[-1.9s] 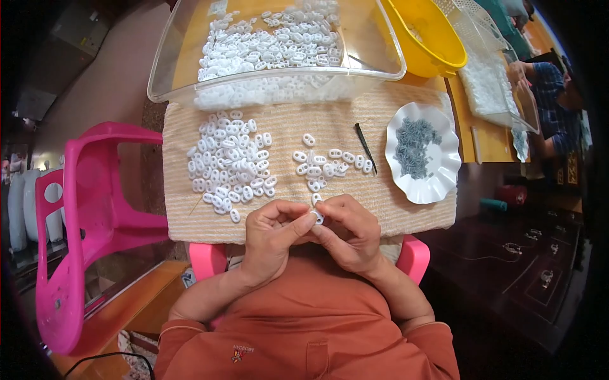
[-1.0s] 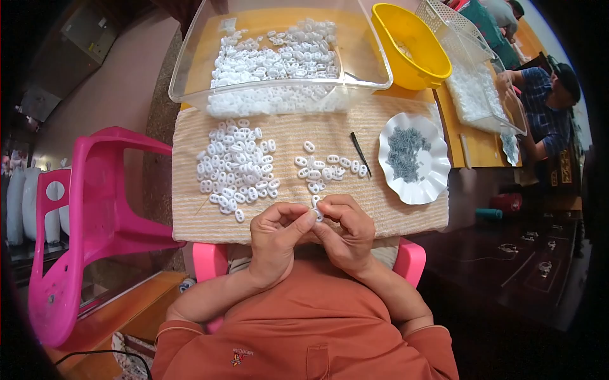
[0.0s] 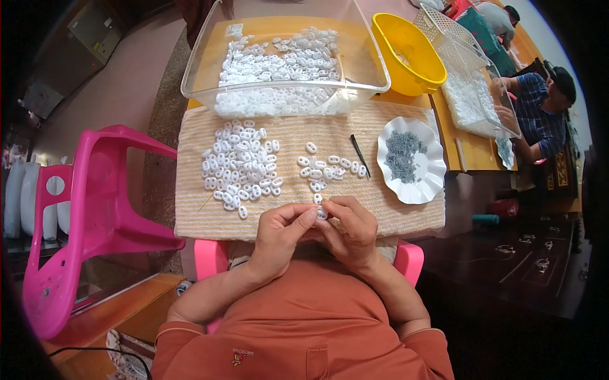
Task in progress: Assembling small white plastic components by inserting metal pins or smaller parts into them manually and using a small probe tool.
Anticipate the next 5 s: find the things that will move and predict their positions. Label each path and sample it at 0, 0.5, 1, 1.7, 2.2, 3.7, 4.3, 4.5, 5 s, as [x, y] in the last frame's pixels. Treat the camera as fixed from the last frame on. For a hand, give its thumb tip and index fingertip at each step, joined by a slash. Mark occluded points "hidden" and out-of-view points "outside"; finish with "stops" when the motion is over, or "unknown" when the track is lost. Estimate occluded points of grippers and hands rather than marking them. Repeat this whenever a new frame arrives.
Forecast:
white oval two-hole plastic shell: [322, 214] [323, 218] [321, 214] [323, 221] [325, 215] [331, 205] stops
left hand: [312, 213]/[320, 209] [313, 216]/[323, 213] [310, 212]/[318, 212] [311, 216]/[315, 219] [312, 214]/[313, 220] [305, 234]/[307, 219] outside outside [325, 329]/[329, 328]
right hand: [319, 220]/[327, 205] [320, 221]/[327, 210] [318, 221]/[325, 206] [318, 225]/[324, 212] [324, 221]/[330, 208] [361, 190]/[359, 179] [343, 185]/[342, 176] [342, 183]/[342, 175] [343, 187]/[348, 183]

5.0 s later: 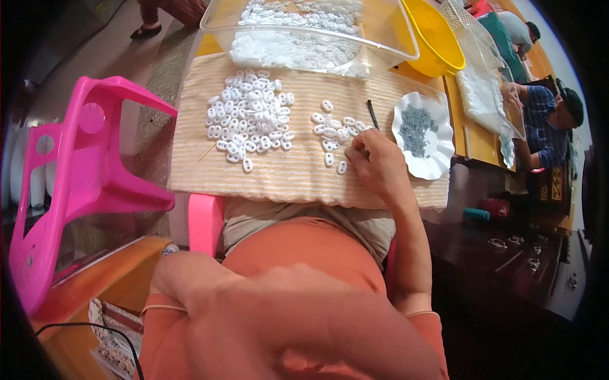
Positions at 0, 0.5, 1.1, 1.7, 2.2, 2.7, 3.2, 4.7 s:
small white plastic insert: hidden [346, 162] hidden hidden hidden [342, 176] [341, 174] [338, 173]
tiny gray metal spring: hidden hidden hidden hidden [416, 151] [346, 176] [344, 175] [339, 170]
left hand: [363, 295]/[371, 293] [345, 167]/[346, 160] [339, 170]/[341, 169] [341, 173]/[342, 173] [338, 169]/[339, 167] [336, 174]/[340, 167] [334, 176]/[339, 168] [331, 174]/[335, 167]
right hand: [355, 151]/[360, 148] [353, 169]/[351, 160] [432, 155]/[434, 147] [434, 143]/[432, 135] [419, 154]/[418, 149] [352, 177]/[351, 172] [350, 176]/[347, 173] [348, 178]/[343, 173]

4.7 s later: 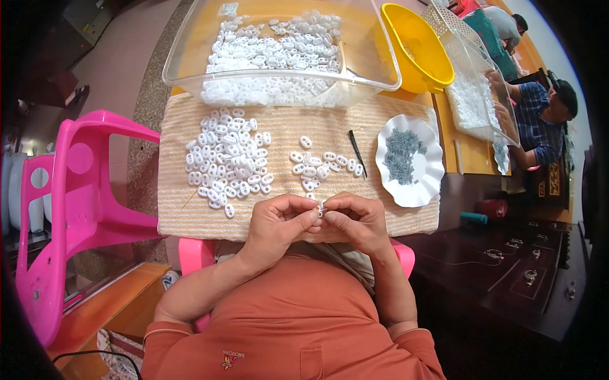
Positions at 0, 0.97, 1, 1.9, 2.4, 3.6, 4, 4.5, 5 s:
small white plastic insert: [320, 212] [309, 202] [309, 201] [309, 200] [313, 201] [312, 202] [313, 203] [314, 206] [316, 209]
left hand: [313, 214]/[317, 205] [305, 204]/[308, 197] [305, 203]/[307, 196] [304, 203]/[305, 195] [306, 204]/[308, 195] [307, 205]/[308, 196] [306, 205]/[308, 197] [305, 207]/[307, 199] [308, 211]/[311, 202]
right hand: [330, 215]/[325, 209] [335, 187]/[334, 176] [336, 190]/[335, 179] [331, 211]/[332, 199] [325, 214]/[321, 198] [324, 213]/[323, 198] [323, 216]/[323, 201] [326, 217]/[327, 197] [329, 217]/[328, 196]

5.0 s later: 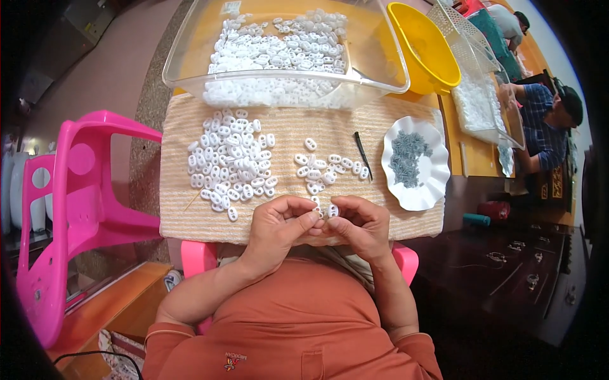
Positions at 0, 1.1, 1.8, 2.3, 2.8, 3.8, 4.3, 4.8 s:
white oval two-hole plastic shell: [333, 211] [332, 210] [329, 213] [328, 215] [329, 215] [330, 221] [333, 228] [331, 235]
right hand: [333, 220]/[332, 199] [333, 219]/[331, 199] [329, 223]/[326, 203] [330, 225]/[325, 205] [331, 225]/[325, 206] [332, 230]/[326, 210] [333, 236]/[327, 216] [329, 243]/[326, 222]

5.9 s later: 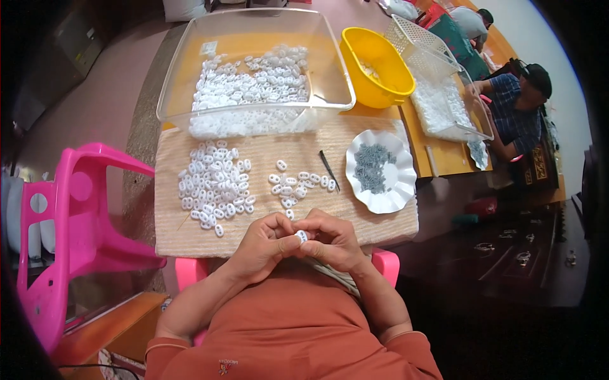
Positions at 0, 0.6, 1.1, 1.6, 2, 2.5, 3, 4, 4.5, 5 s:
white oval two-hole plastic shell: [302, 237] [298, 237] [307, 228] [324, 216] [415, 73] hidden hidden hidden hidden hidden
left hand: [297, 239]/[290, 232] [292, 235]/[287, 233] [300, 229]/[296, 224] [307, 230]/[303, 225] [312, 240]/[307, 235] [308, 225]/[305, 223] [308, 223]/[303, 220] [301, 212]/[306, 213] [305, 216]/[306, 217] [306, 218]/[307, 212]
right hand: [302, 246]/[296, 229] [300, 244]/[296, 227] [309, 237]/[307, 220] [326, 221]/[325, 214] [417, 82]/[418, 79] [323, 180]/[319, 171] [316, 191]/[316, 186] [312, 220]/[311, 210] [341, 218]/[341, 212] [398, 188]/[398, 184]

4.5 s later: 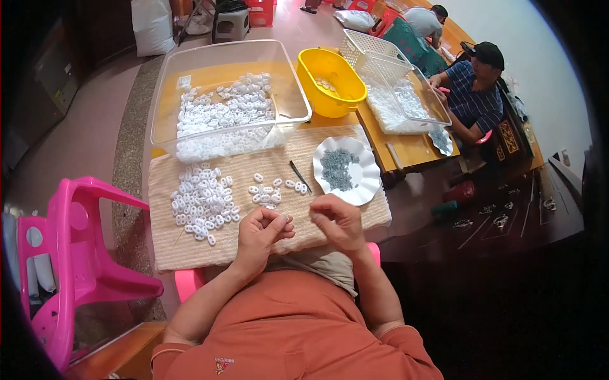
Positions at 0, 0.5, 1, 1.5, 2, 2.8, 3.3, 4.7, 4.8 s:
small white plastic insert: [287, 217] [289, 217] [290, 220] [290, 220] [294, 222] [299, 229] [297, 225] [292, 222] [292, 222]
tiny gray metal spring: hidden hidden hidden hidden [347, 195] [300, 226] [299, 223] [295, 218] [295, 218]
left hand: [283, 216]/[284, 217] [284, 218]/[285, 213] [286, 219]/[286, 216] [286, 220]/[286, 216] [290, 223]/[292, 218] [294, 228]/[293, 226] [293, 226]/[292, 223] [288, 223]/[290, 215] [288, 223]/[290, 215]
right hand: [315, 214]/[314, 208] [364, 183]/[364, 179] [361, 184]/[360, 183] [362, 184]/[361, 180] [348, 196]/[348, 191] [306, 233]/[307, 227] [303, 229]/[302, 222] [300, 221]/[298, 220] [300, 221]/[298, 220]

